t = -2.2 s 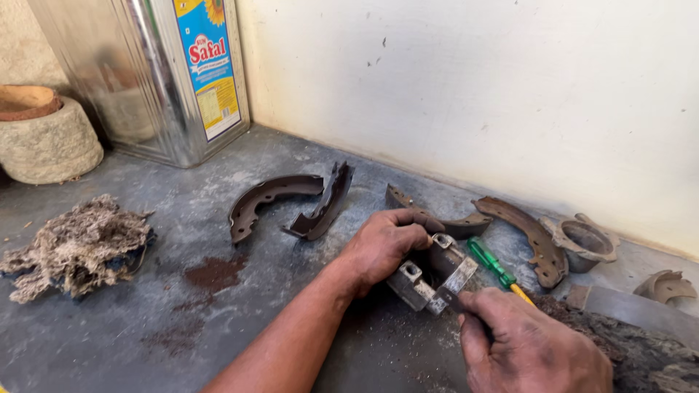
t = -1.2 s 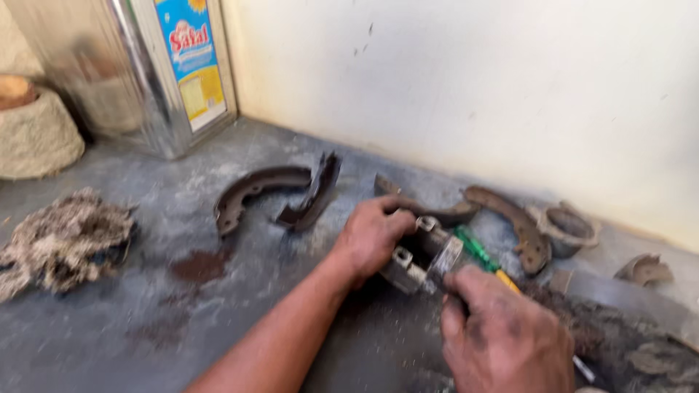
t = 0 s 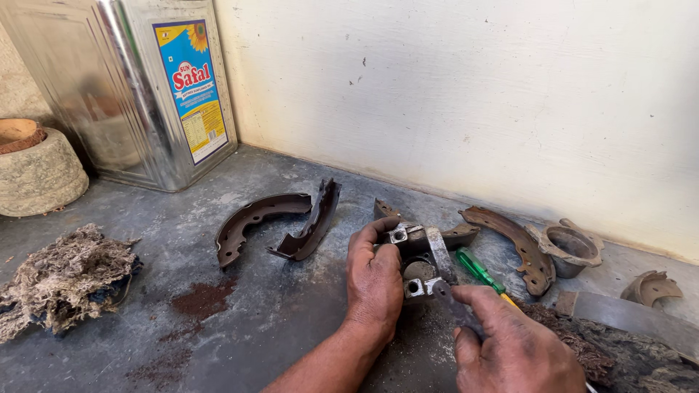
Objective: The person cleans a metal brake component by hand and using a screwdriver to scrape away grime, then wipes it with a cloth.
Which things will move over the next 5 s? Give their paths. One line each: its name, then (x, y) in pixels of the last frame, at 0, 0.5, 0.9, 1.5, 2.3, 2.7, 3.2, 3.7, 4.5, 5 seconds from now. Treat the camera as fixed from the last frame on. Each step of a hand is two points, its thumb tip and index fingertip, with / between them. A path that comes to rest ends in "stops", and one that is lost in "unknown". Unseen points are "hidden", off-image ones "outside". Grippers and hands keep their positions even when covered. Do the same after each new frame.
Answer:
grey metal brake housing with round flanges: (421, 265) (425, 263) (425, 266) (416, 258) (418, 257) (422, 254) (406, 265) (404, 267) (405, 270) (410, 267)
flat metal scraper blade: (460, 309) (449, 305) (438, 296) (442, 292) (443, 296) (478, 319) (462, 321) (430, 346) (405, 326) (404, 322)
left hand: (390, 248)/(394, 221) (394, 246)/(395, 220) (397, 248)/(400, 224) (388, 248)/(392, 222) (388, 248)/(393, 224) (390, 250)/(397, 219) (394, 265)/(378, 233) (409, 251)/(401, 236) (409, 250)/(401, 232) (411, 248)/(401, 227)
right hand: (456, 336)/(456, 292) (456, 326)/(449, 289) (448, 312)/(439, 276) (450, 315)/(445, 280) (447, 316)/(441, 277) (460, 340)/(469, 291) (457, 330)/(453, 299) (435, 357)/(432, 314) (425, 342)/(424, 315) (423, 340)/(424, 322)

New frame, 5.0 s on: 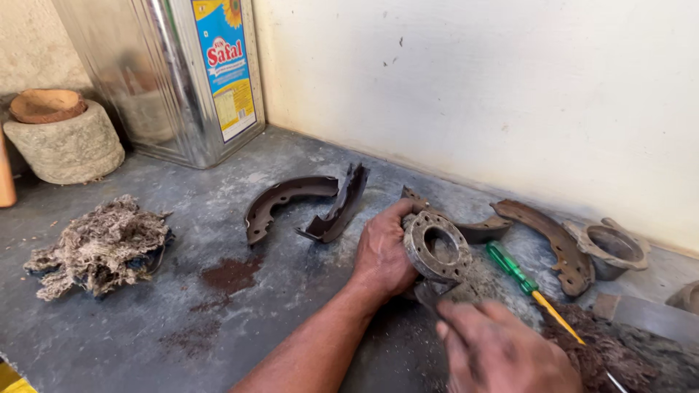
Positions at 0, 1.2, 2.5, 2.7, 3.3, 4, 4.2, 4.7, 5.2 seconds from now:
flat metal scraper blade: (435, 308) (454, 368) stops
green and yellow screwdriver: (538, 298) (538, 298) (653, 311) (537, 316) (546, 368) (532, 371) (528, 372) (524, 375) (524, 378)
dark reddish-brown rag: (601, 354) (567, 349) (529, 359) (529, 359) hidden hidden hidden hidden hidden
right hand: (445, 329)/(447, 311) (556, 321)/(561, 312) (620, 281)/(606, 279) (506, 310)/(499, 315) (470, 324)/(477, 312) (462, 333)/(456, 320) (462, 335)/(452, 320) (454, 334)/(447, 316) (461, 341)/(451, 324)

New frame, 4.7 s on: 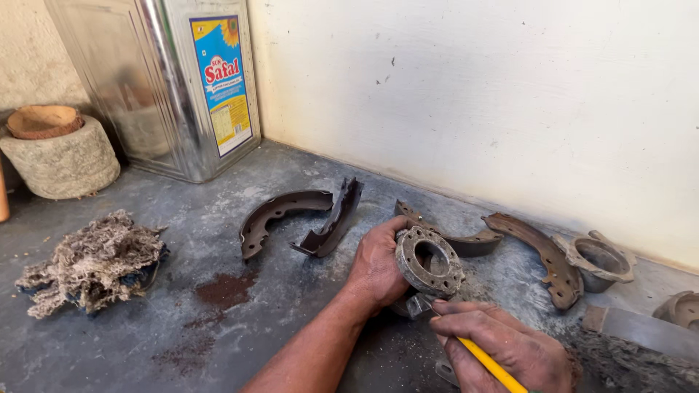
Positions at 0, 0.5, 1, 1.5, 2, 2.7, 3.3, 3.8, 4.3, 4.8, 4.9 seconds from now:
green and yellow screwdriver: (511, 383) (514, 386) outside outside (530, 391) (526, 384) (534, 388) outside outside (558, 373) (561, 369)
left hand: (435, 255)/(429, 235) (429, 252)/(420, 237) (428, 254)/(422, 229) (434, 257)/(425, 231) (426, 247)/(417, 228) (431, 262)/(418, 227) (434, 258)/(423, 229) (431, 257)/(423, 235) (430, 259)/(417, 224) (431, 259)/(423, 240) (429, 257)/(420, 235)
right hand: (447, 344)/(440, 326) (453, 351)/(443, 334) (453, 353)/(442, 337) (440, 344)/(436, 328) (452, 347)/(444, 332) (448, 341)/(443, 324) (448, 349)/(446, 327) (442, 346)/(441, 331) (448, 349)/(444, 331) (461, 336)/(463, 325) (455, 336)/(457, 330)

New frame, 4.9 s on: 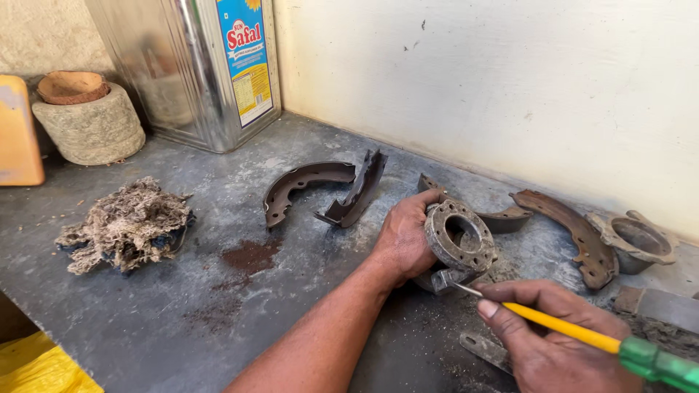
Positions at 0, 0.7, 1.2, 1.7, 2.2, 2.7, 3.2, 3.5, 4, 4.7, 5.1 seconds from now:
grey metal brake housing with round flanges: (458, 246) (460, 243) (460, 245) (459, 245) (461, 244) (460, 244) (458, 244) (459, 248) (457, 242) (465, 269) (458, 262)
green and yellow screwdriver: (605, 343) (606, 344) (617, 345) (611, 339) (611, 348) (595, 345) (573, 339) (561, 341) (596, 353) (659, 336) (674, 370)
left hand: (463, 227)/(454, 205) (467, 229)/(459, 210) (471, 231)/(459, 208) (472, 229)/(465, 210) (473, 230)/(463, 207) (470, 229)/(462, 207) (468, 230)/(454, 195) (467, 228)/(461, 205) (462, 227)/(453, 200) (462, 244)/(456, 226) (453, 238)/(459, 231)
right hand: (488, 307)/(491, 301) (492, 301)/(496, 291) (499, 298)/(503, 290) (492, 293)/(498, 294) (491, 298)/(498, 300) (482, 290)/(490, 289) (480, 292)/(490, 295) (475, 294)/(482, 286) (485, 294)/(494, 290) (545, 272)/(538, 278) (540, 301)/(545, 297)

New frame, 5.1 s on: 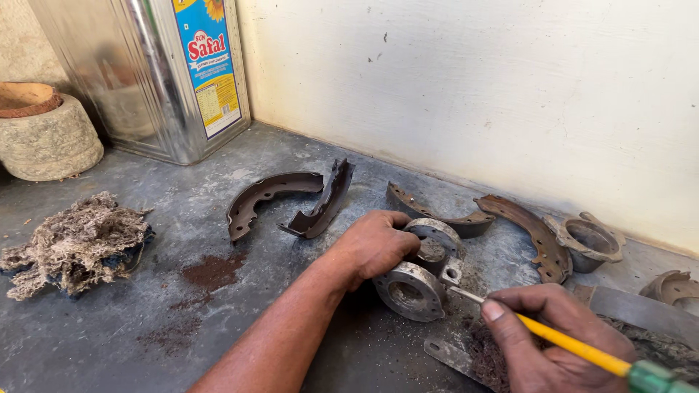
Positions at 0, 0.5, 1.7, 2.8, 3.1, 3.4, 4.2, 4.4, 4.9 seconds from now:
grey metal brake housing with round flanges: (421, 271) (406, 264) (411, 265) stops
green and yellow screwdriver: (615, 366) (571, 378) (577, 364) (588, 365) (597, 372) (597, 366) (590, 364) (587, 363) (571, 362)
left hand: (414, 248)/(422, 240) (403, 235)/(406, 240) (405, 242)/(414, 251) (407, 244)/(414, 250) (402, 244)/(412, 246) (398, 250)/(407, 248) (399, 250)/(406, 248) (395, 250)/(407, 247) (399, 251)/(412, 248)
right hand: (496, 306)/(501, 301) (472, 310)/(479, 302) (476, 290)/(478, 281) (482, 292)/(485, 286) (489, 295)/(491, 286) (481, 291)/(484, 283) (484, 284)/(485, 275) (485, 293)/(489, 287) (468, 285)/(467, 280)

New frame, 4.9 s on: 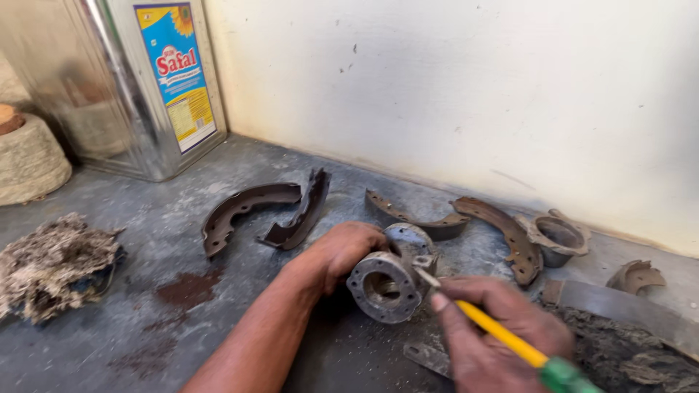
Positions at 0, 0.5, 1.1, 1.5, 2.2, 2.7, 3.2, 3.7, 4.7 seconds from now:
green and yellow screwdriver: (534, 356) (542, 354) (565, 354) (566, 347) (558, 352) (569, 335) (576, 328) (529, 328) (566, 325)
left hand: (375, 257)/(389, 253) (380, 250)/(391, 252) (390, 246)/(400, 254) (393, 249)/(400, 247) (387, 251)/(391, 248) (388, 250)/(394, 249) (383, 251)/(392, 252) (379, 252)/(383, 252) (391, 250)/(396, 240)
right hand: (438, 288)/(437, 282) (452, 296)/(457, 288) (458, 291)/(462, 283) (459, 301)/(461, 298) (445, 310)/(455, 305) (458, 305)/(462, 310) (455, 287)/(461, 294) (437, 306)/(443, 312) (456, 297)/(464, 303)

